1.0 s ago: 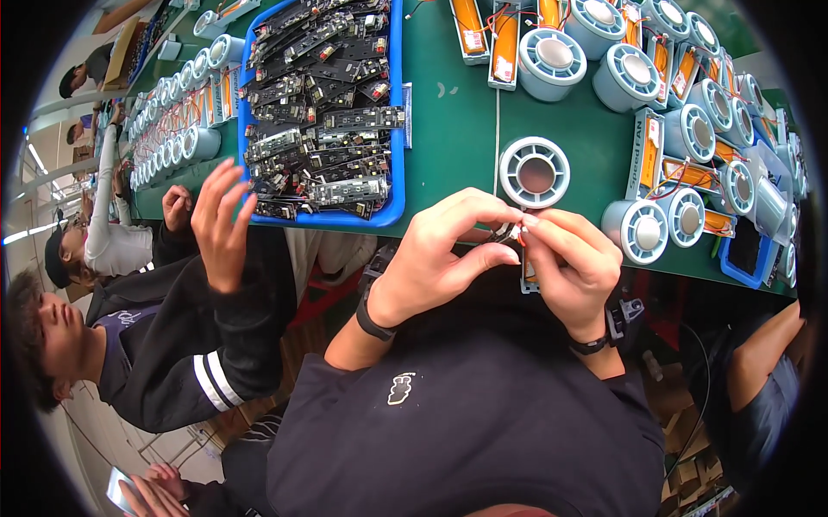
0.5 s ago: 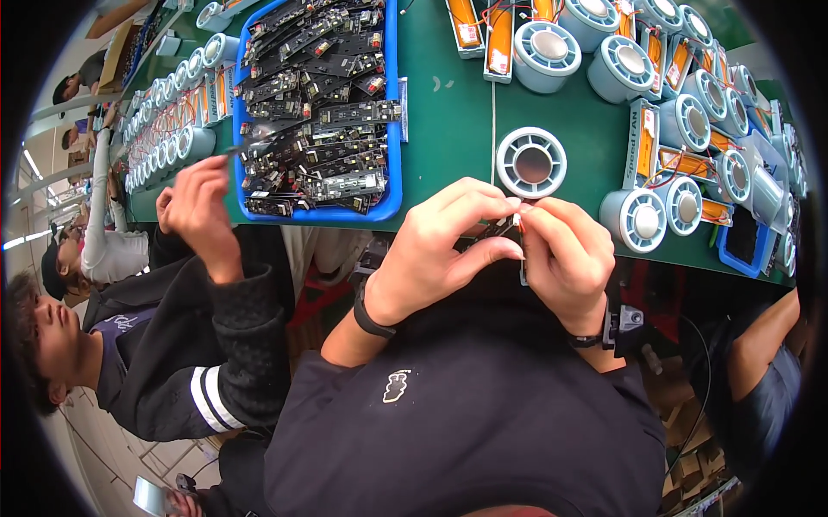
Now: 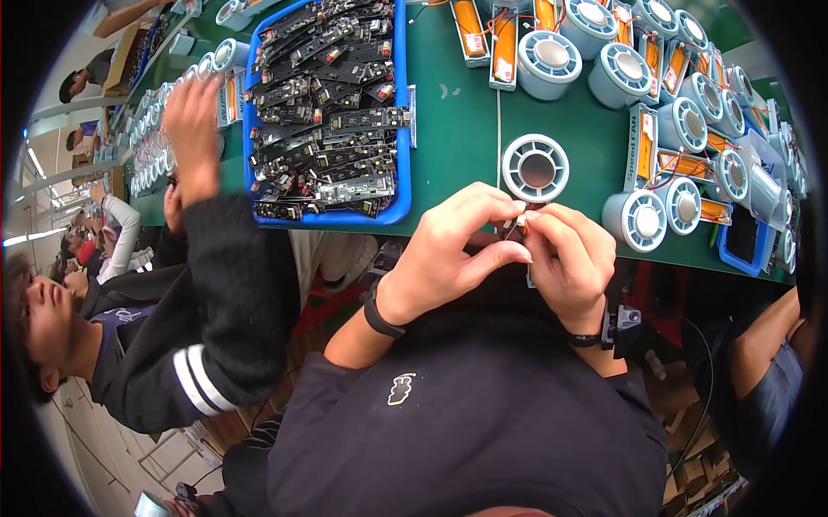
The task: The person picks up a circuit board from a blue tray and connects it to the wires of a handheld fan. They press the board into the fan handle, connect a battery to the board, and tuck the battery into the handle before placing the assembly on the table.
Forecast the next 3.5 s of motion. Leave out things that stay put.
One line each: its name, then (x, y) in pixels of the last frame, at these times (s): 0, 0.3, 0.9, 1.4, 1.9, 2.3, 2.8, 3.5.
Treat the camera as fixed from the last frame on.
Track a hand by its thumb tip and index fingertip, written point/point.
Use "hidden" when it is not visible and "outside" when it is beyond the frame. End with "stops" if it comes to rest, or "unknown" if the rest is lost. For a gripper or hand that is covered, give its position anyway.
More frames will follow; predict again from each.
light blue handheld fan with orange battery: (534, 181) (534, 181) (534, 181) (531, 179) (508, 156) (492, 163) (496, 166) (490, 163)
black circuit board: (506, 230) (512, 232) (534, 248) (560, 223) (558, 192) (555, 199) (536, 195) (520, 198)
left hand: (519, 251)/(519, 211) (519, 254)/(520, 220) (532, 261)/(535, 231) (526, 214)/(537, 207) (516, 182)/(514, 173) (498, 199)/(505, 180) (490, 197)/(495, 188) (484, 195)/(484, 192)
right hand: (530, 219)/(534, 215) (536, 220)/(540, 220) (533, 262)/(551, 262) (556, 238)/(567, 227) (556, 200)/(557, 180) (554, 203)/(557, 180) (536, 202)/(536, 177) (542, 218)/(529, 185)

